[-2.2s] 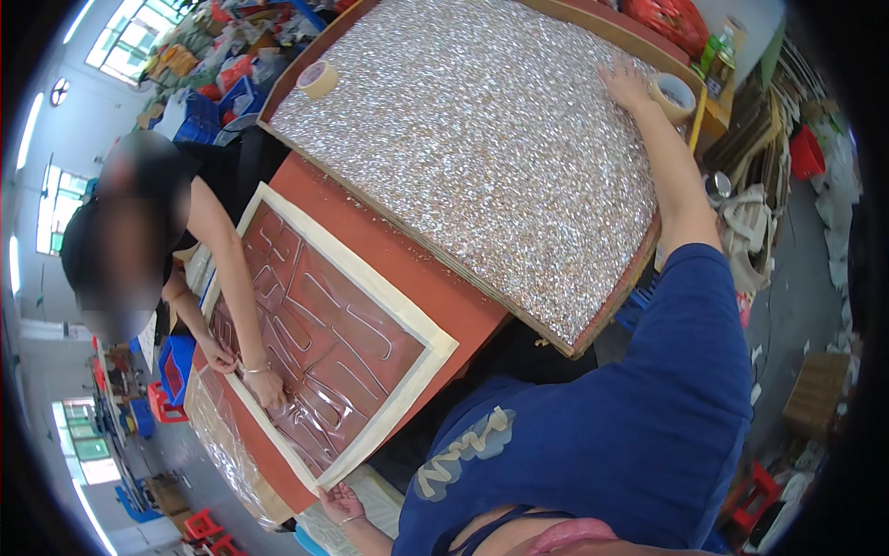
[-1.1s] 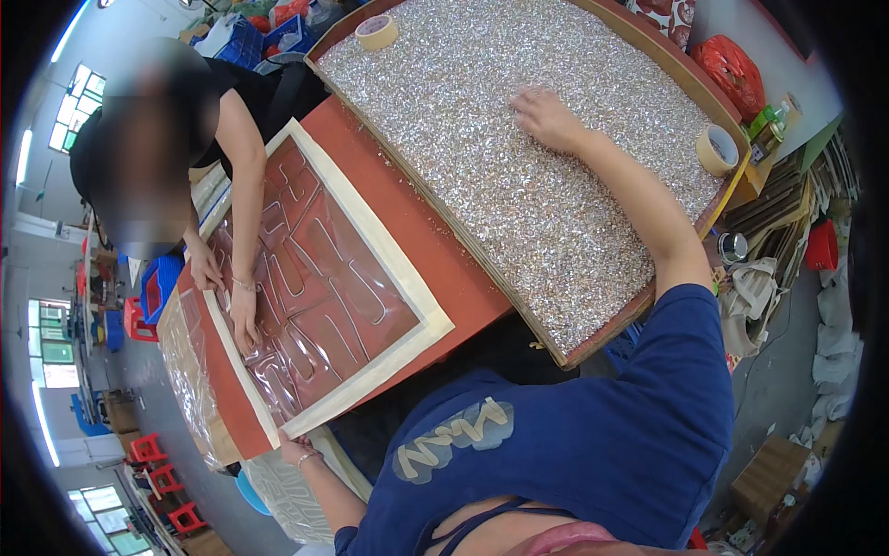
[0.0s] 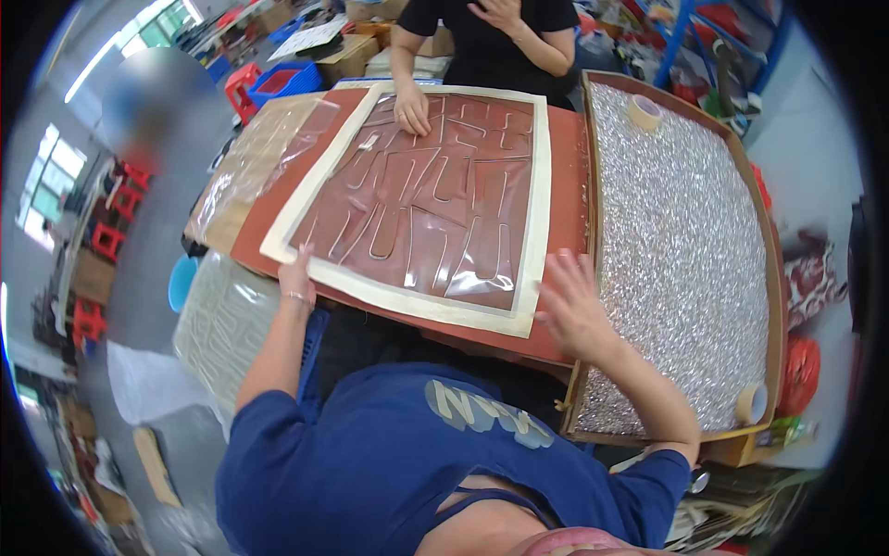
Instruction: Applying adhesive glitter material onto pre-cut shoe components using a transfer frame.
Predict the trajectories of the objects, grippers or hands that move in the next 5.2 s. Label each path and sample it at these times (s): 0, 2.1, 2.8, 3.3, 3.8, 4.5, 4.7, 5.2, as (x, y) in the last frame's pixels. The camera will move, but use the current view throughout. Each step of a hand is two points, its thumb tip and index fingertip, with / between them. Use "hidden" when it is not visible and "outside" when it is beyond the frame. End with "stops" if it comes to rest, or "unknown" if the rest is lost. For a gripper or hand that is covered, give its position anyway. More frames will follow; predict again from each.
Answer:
stencil transfer frame with cream taped border: (424, 202) (671, 267) stops
beige tape roll: (751, 403) (758, 403) (742, 339) (681, 336) (738, 353) (747, 309) (728, 284) (750, 256)
left hand: (310, 247)/(306, 247) (642, 340)/(662, 299) unknown
right hand: (542, 317)/(541, 286) (753, 398)/(757, 408) (723, 347)/(725, 345) (683, 330)/(686, 342) (720, 345)/(717, 358) (731, 304)/(732, 319) (719, 280)/(723, 295) (734, 249)/(742, 263)

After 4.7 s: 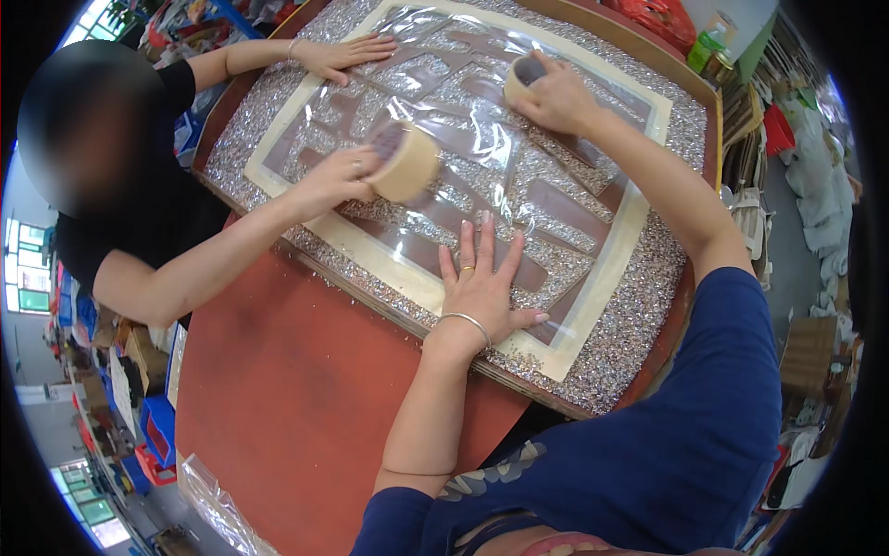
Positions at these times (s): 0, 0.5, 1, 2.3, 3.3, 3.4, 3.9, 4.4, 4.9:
beige tape roll: (528, 81) (504, 28) (481, 106) (501, 174) (423, 215) (394, 197) (337, 179) (555, 222) (562, 188)
left hand: (539, 317)/(516, 233) (540, 317)/(531, 238) (537, 319)/(529, 242) (547, 317)/(536, 237) (545, 314)/(534, 237) (548, 312)/(538, 236) (548, 315)/(534, 239) (537, 313)/(503, 224) (535, 314)/(504, 226)
right hand: (518, 95)/(537, 93) (484, 48)/(506, 42) (481, 125)/(495, 114) (503, 192)/(468, 159) (427, 218)/(388, 200) (397, 206)/(361, 188) (342, 199)/(319, 177) (558, 218)/(540, 178) (568, 193)/(557, 154)

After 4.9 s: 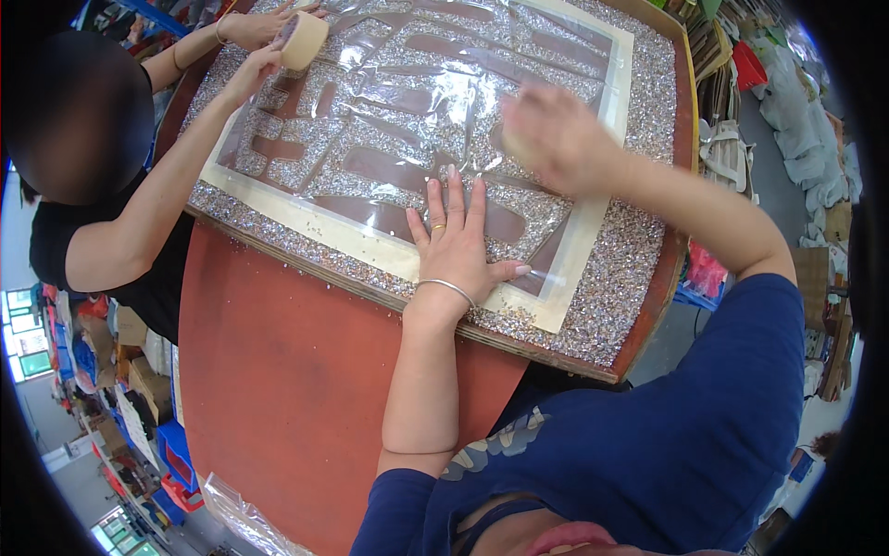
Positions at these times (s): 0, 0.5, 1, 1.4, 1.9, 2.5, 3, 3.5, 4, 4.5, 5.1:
beige tape roll: (528, 132) (472, 149) (506, 189) (505, 232) (480, 220) (406, 169) (391, 109) (517, 39) (567, 79) (522, 10) (395, 21)
left hand: (519, 268)/(472, 181) (521, 261)/(450, 173) (409, 213)/(352, 175) (405, 214)/(352, 185) (404, 224)/(356, 187) (521, 251)/(500, 214) (514, 249)/(497, 213) (522, 253)/(499, 215) (523, 266)/(483, 195) unknown
right hand: (535, 136)/(517, 97) (481, 170)/(438, 145) (517, 217)/(472, 193) (508, 257)/(466, 237) (481, 246)/(436, 215) (429, 200)/(375, 184) (392, 135)/(352, 120) (499, 48)/(494, 14) (563, 98)/(552, 52) (496, 21)/outside (385, 27)/(386, 2)

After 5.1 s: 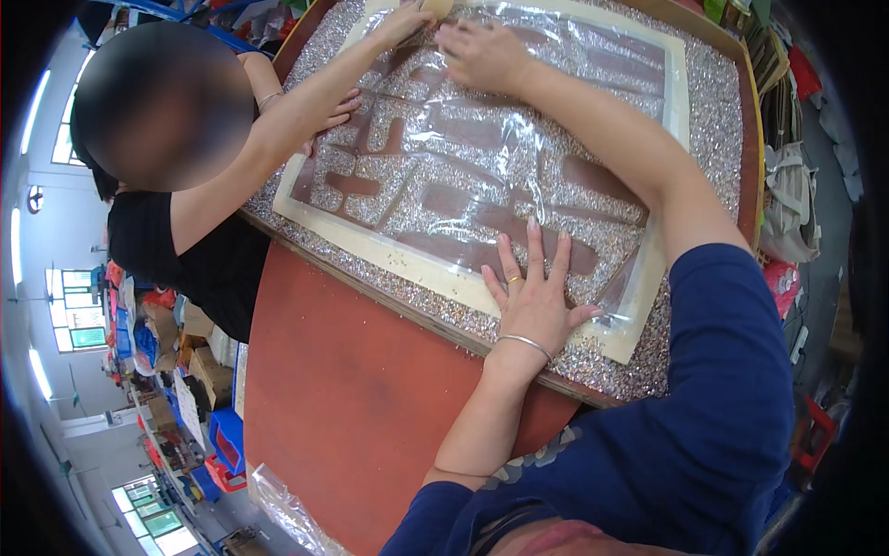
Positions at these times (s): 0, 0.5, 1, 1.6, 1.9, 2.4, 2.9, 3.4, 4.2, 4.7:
beige tape roll: (465, 49) (549, 27) (483, 151) (422, 133) (440, 114) (604, 253) (524, 165) (508, 101) (539, 264) (549, 257)
right hand: (456, 56)/(454, 30) (529, 40)/(531, 12) (491, 135)/(481, 113) (436, 134)/(426, 114) (448, 120)/(440, 99) (606, 237)/(590, 202) (531, 164)/(508, 135) (507, 117)/(494, 88) (556, 277)/(517, 249) (570, 281)/(529, 253)

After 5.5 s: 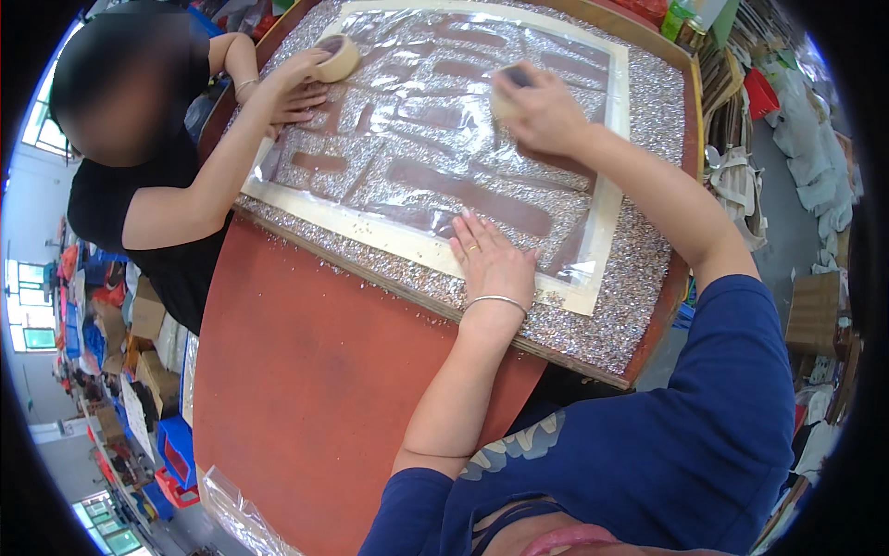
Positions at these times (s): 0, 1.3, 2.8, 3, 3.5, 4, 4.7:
stencil transfer frame with cream taped border: (438, 136) (441, 119) outside (235, 437) (298, 433) (303, 448) (322, 457)
beige tape roll: (515, 92) (684, 117) stops
left hand: (533, 249)/(482, 220) (580, 284)/(527, 216) (312, 119)/(368, 101) (282, 460)/(305, 393) (319, 526)/(325, 501) (371, 536)/(361, 522) (369, 533)/(372, 527)
right hand: (509, 115)/(498, 80) (583, 20)/(586, 25) unknown

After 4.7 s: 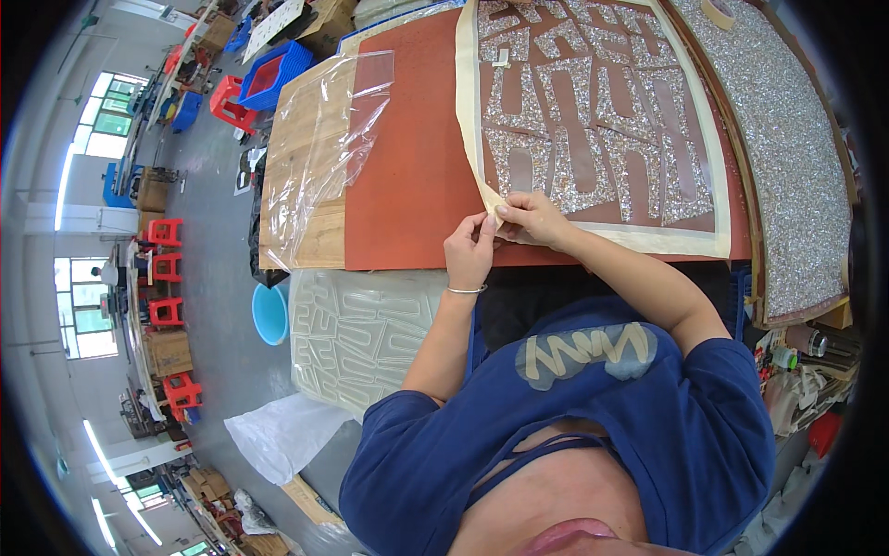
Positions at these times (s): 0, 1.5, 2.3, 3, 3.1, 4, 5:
stencil transfer frame with cream taped border: (590, 122) (599, 117) (606, 110) (633, 83) (645, 60) (599, 117) (663, 82)
left hand: (491, 217)/(491, 220) (546, 205)/(538, 189) (574, 164)/(568, 144) (619, 187)/(604, 170) (628, 194)/(611, 164) (625, 178)/(633, 177) (677, 230)/(675, 201)
right hand: (498, 209)/(499, 222) (583, 202)/(581, 196) (601, 240)/(604, 182) (664, 164)/(664, 167) (704, 104)/(703, 106) (682, 214)/(680, 199) (750, 96)/(750, 80)

